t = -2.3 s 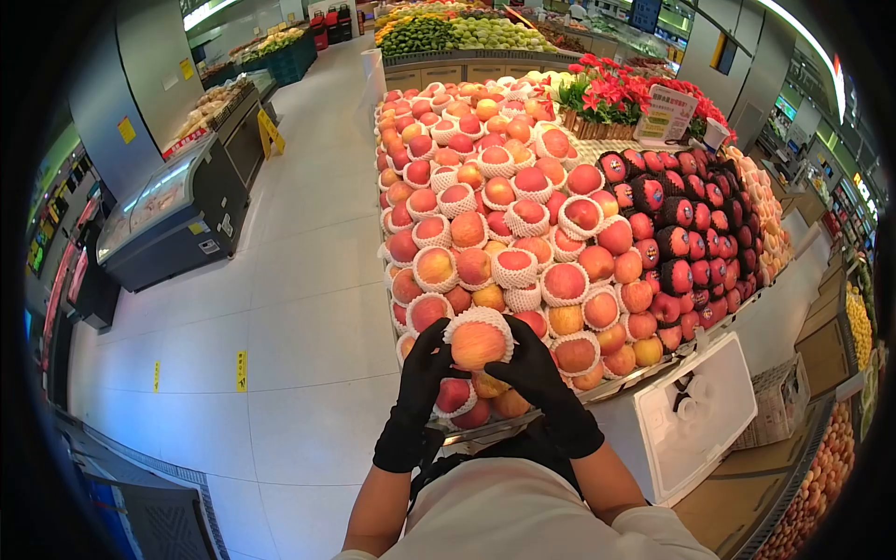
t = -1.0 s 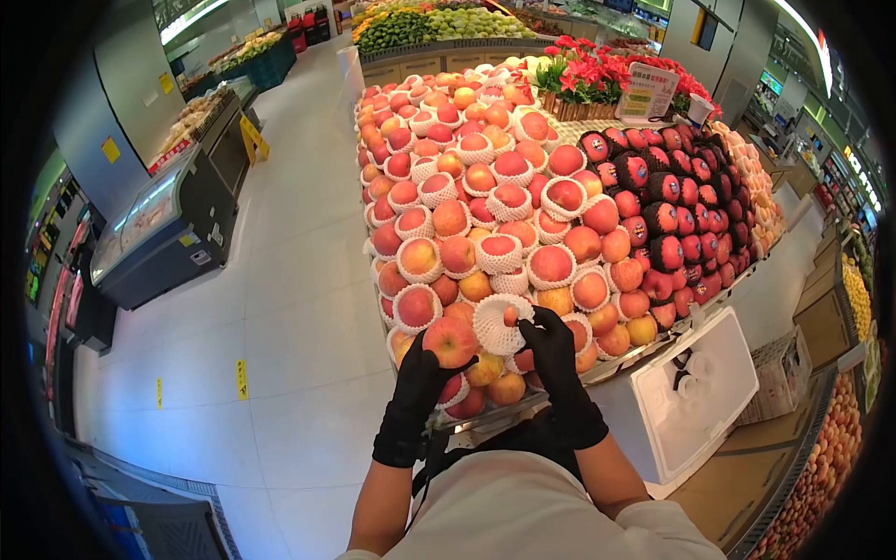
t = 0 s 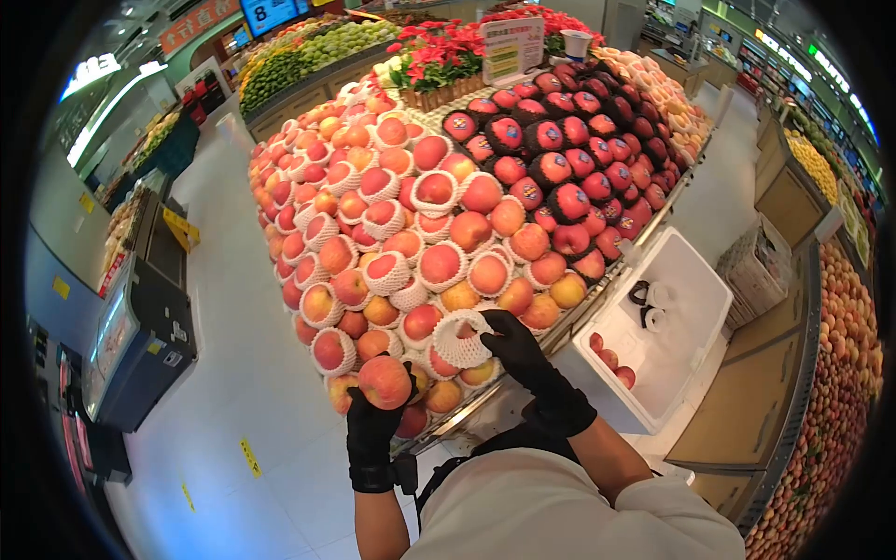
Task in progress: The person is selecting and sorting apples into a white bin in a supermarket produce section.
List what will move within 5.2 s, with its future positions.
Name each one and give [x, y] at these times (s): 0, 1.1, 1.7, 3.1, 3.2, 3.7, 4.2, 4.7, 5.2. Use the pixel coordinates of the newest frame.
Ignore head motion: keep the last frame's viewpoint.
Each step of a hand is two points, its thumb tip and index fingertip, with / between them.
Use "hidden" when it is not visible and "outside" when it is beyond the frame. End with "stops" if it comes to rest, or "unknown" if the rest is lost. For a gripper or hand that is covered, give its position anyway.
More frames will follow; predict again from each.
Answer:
orange-red apple: [384, 382] [504, 354] [518, 364] [653, 353] [655, 345] [669, 312] [645, 312] [627, 323] [620, 324]
white foam net sleeve: [462, 339] [637, 331] [657, 319] stops
left hand: [411, 388]/[384, 372] [506, 371]/[517, 352] [484, 358]/[520, 353] [641, 358]/[629, 344] [629, 354]/[623, 343] [575, 368]/[571, 355] [543, 383]/[540, 372] [514, 394]/[518, 390] [511, 388]/[515, 386]
right hand: [479, 339]/[477, 315] [678, 328]/[674, 335] [680, 309]/[682, 306] [662, 354]/[647, 342] [661, 349]/[648, 340] [676, 312]/[665, 316] [647, 312]/[640, 311] [630, 322]/[624, 323] [622, 330]/[619, 327]

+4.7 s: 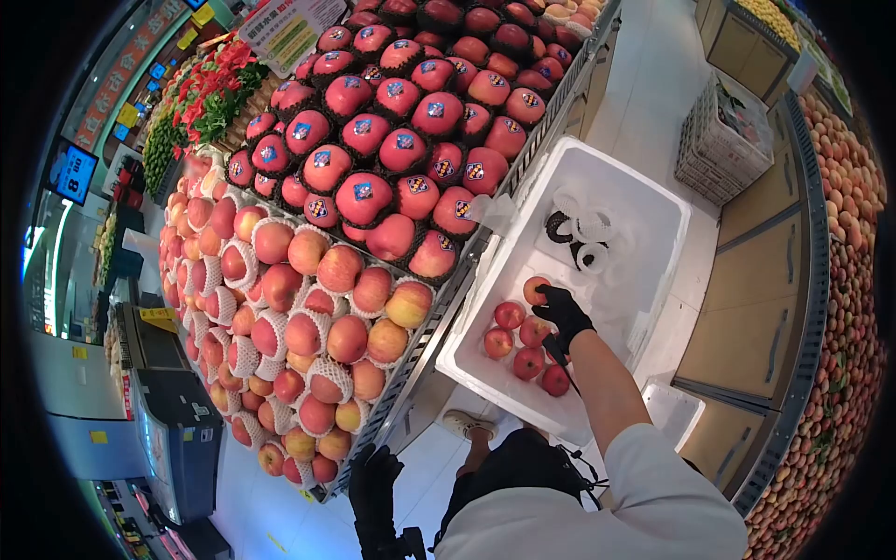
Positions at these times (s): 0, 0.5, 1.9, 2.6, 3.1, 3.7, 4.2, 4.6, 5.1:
left hand: [353, 462]/[370, 446] [352, 454]/[369, 441] [335, 466]/[343, 448] [318, 471]/[327, 455] [315, 487]/[324, 471] [292, 488]/[298, 473] [271, 492]/[270, 485] [252, 494]/[255, 485] [260, 473]/[256, 473]
right hand: [538, 290]/[536, 287] [533, 299]/[534, 292] [539, 294]/[540, 297] [529, 295]/[522, 287] [486, 324]/[478, 329] [409, 365]/[408, 369] [327, 401]/[332, 406] [315, 424]/[319, 428] [283, 414]/[290, 416]

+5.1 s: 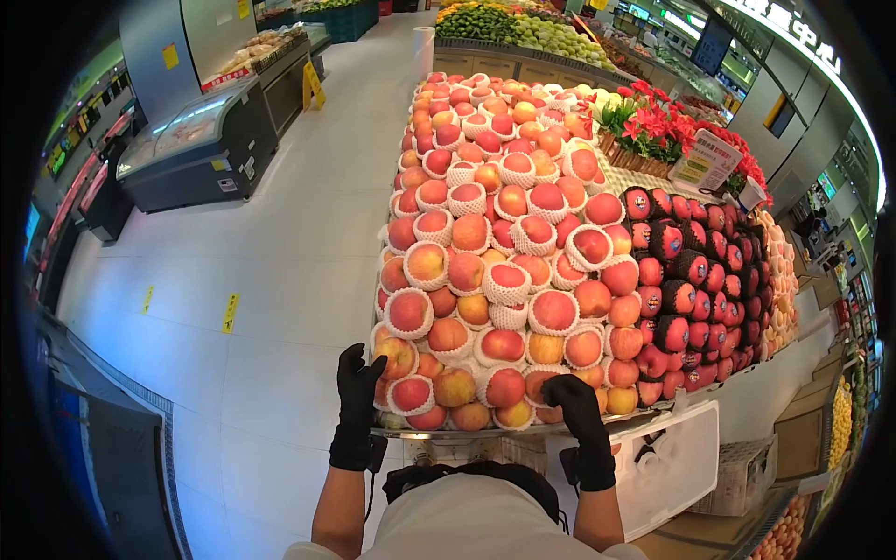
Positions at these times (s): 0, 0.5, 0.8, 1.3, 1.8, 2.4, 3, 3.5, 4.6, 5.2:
red apple: [407, 312] [407, 312] [407, 312] [407, 312] [392, 302] [425, 322] [527, 380] [539, 368] [532, 363] [522, 357]
white foam net sleeve: [407, 312] [407, 312] [407, 312] [407, 312] [399, 307] [435, 326] [526, 382] [536, 364] [529, 365] [520, 374]
left hand: [384, 361]/[362, 347] [401, 364]/[380, 351] [399, 361]/[386, 348] [393, 338]/[368, 316] [407, 314]/[395, 286] [444, 344]/[425, 299] [536, 412]/[532, 350] [538, 395]/[520, 338] [534, 383]/[524, 343] [522, 368]/[513, 356]
right hand: [555, 386]/[547, 390] [558, 380]/[551, 381] [557, 379]/[548, 378] [572, 386]/[563, 383] [580, 391]/[571, 387] [563, 393]/[553, 388] [531, 387]/[534, 356] [543, 384]/[549, 352] [555, 368]/[538, 354] [530, 387]/[531, 371]

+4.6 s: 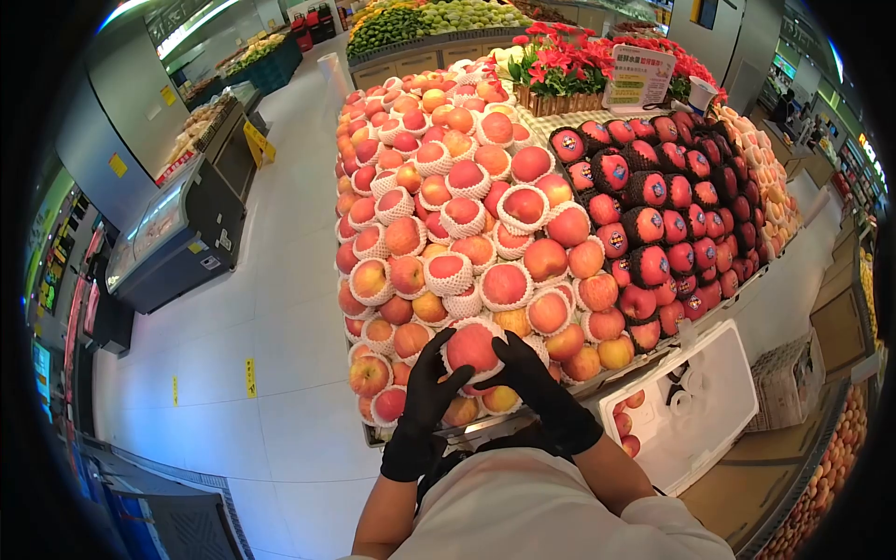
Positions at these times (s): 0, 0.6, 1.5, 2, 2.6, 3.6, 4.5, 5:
red apple: [473, 349] [467, 345] [458, 357] [459, 363] [385, 354] [398, 378] [539, 377] [606, 392]
white foam net sleeve: [475, 350] [474, 360] [471, 340] [484, 326] [482, 346] [494, 372] [658, 383] [661, 382]
left hand: [473, 370]/[456, 332] [460, 357]/[455, 346] [470, 366]/[460, 344] [483, 392]/[445, 338] [431, 371]/[401, 339] [414, 407]/[406, 350] [519, 399]/[516, 365] [583, 417]/[576, 370]
right hand: [498, 347]/[484, 336] [489, 370]/[486, 355] [488, 367]/[490, 339] [497, 348]/[505, 326] [496, 364]/[493, 355] [494, 388]/[498, 381] [681, 406]/[676, 406] [687, 417]/[683, 405]

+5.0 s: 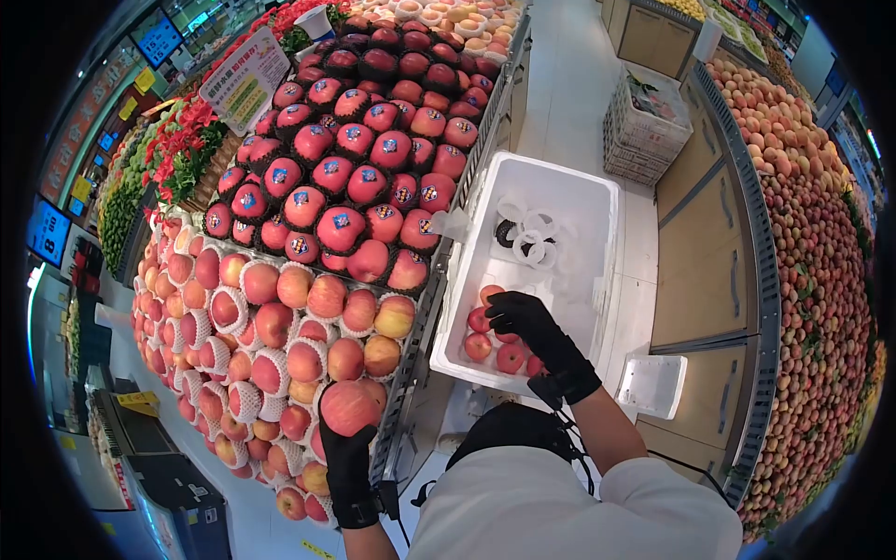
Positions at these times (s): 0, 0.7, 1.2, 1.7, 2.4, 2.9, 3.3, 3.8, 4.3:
red apple: [351, 407] [430, 368] [518, 269] [524, 288] [520, 302] [517, 302] [519, 302] [519, 302] hidden
left hand: [373, 431]/[338, 397] [452, 413]/[397, 357] [382, 434]/[349, 404] [376, 447]/[352, 429] [383, 450]/[365, 433] [383, 448]/[365, 432] [377, 440]/[362, 425] [356, 454]/[347, 442] [349, 476]/[346, 464]
right hand: [503, 309]/[491, 299] [430, 402]/[424, 345] [507, 292]/[522, 252] [511, 301]/[529, 277] [512, 316]/[525, 291] [512, 290]/[522, 293] [529, 288]/[528, 284] [508, 258]/[503, 262] [457, 283]/[464, 288]

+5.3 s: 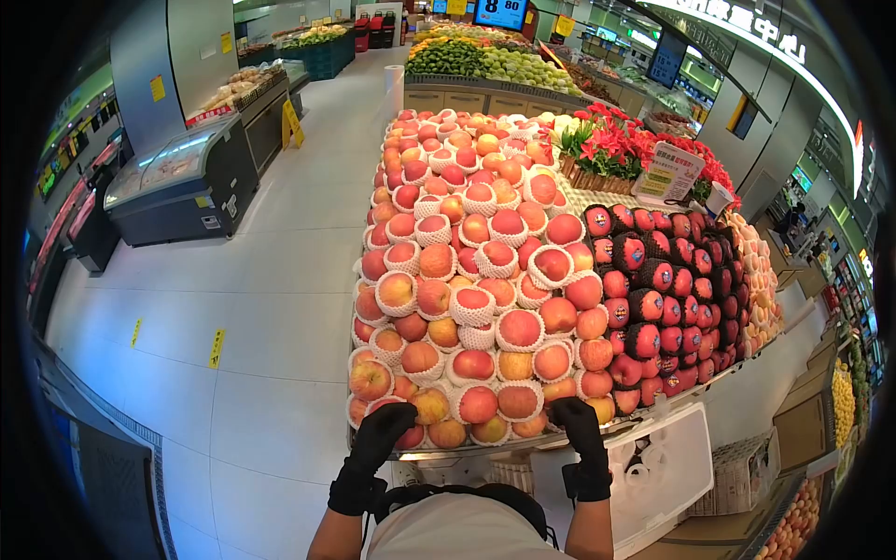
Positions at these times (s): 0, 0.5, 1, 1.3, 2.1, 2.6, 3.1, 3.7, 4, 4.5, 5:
red-yellow apple in white foam net: [552, 363] [552, 363] [552, 363] [552, 363] [551, 358] [545, 361] [508, 380] [517, 367] [499, 368] [482, 361] [478, 355]
left hand: [408, 422]/[413, 413] [391, 407]/[395, 402] [392, 392]/[394, 390] [402, 399]/[402, 397] [421, 411]/[418, 398] [456, 398]/[457, 378] [497, 400]/[489, 362] [497, 387]/[491, 355] [492, 380]/[484, 352] [471, 362]/[470, 347] [491, 383]/[476, 340]
right hand: [556, 406]/[552, 409] [528, 403]/[533, 388] [553, 363]/[556, 364] [573, 360]/[575, 357] [536, 372]/[560, 337] [537, 375]/[560, 338] [498, 401]/[526, 350] [504, 387]/[540, 345] [509, 379]/[525, 348] [498, 378]/[503, 355] [488, 382]/[506, 343]

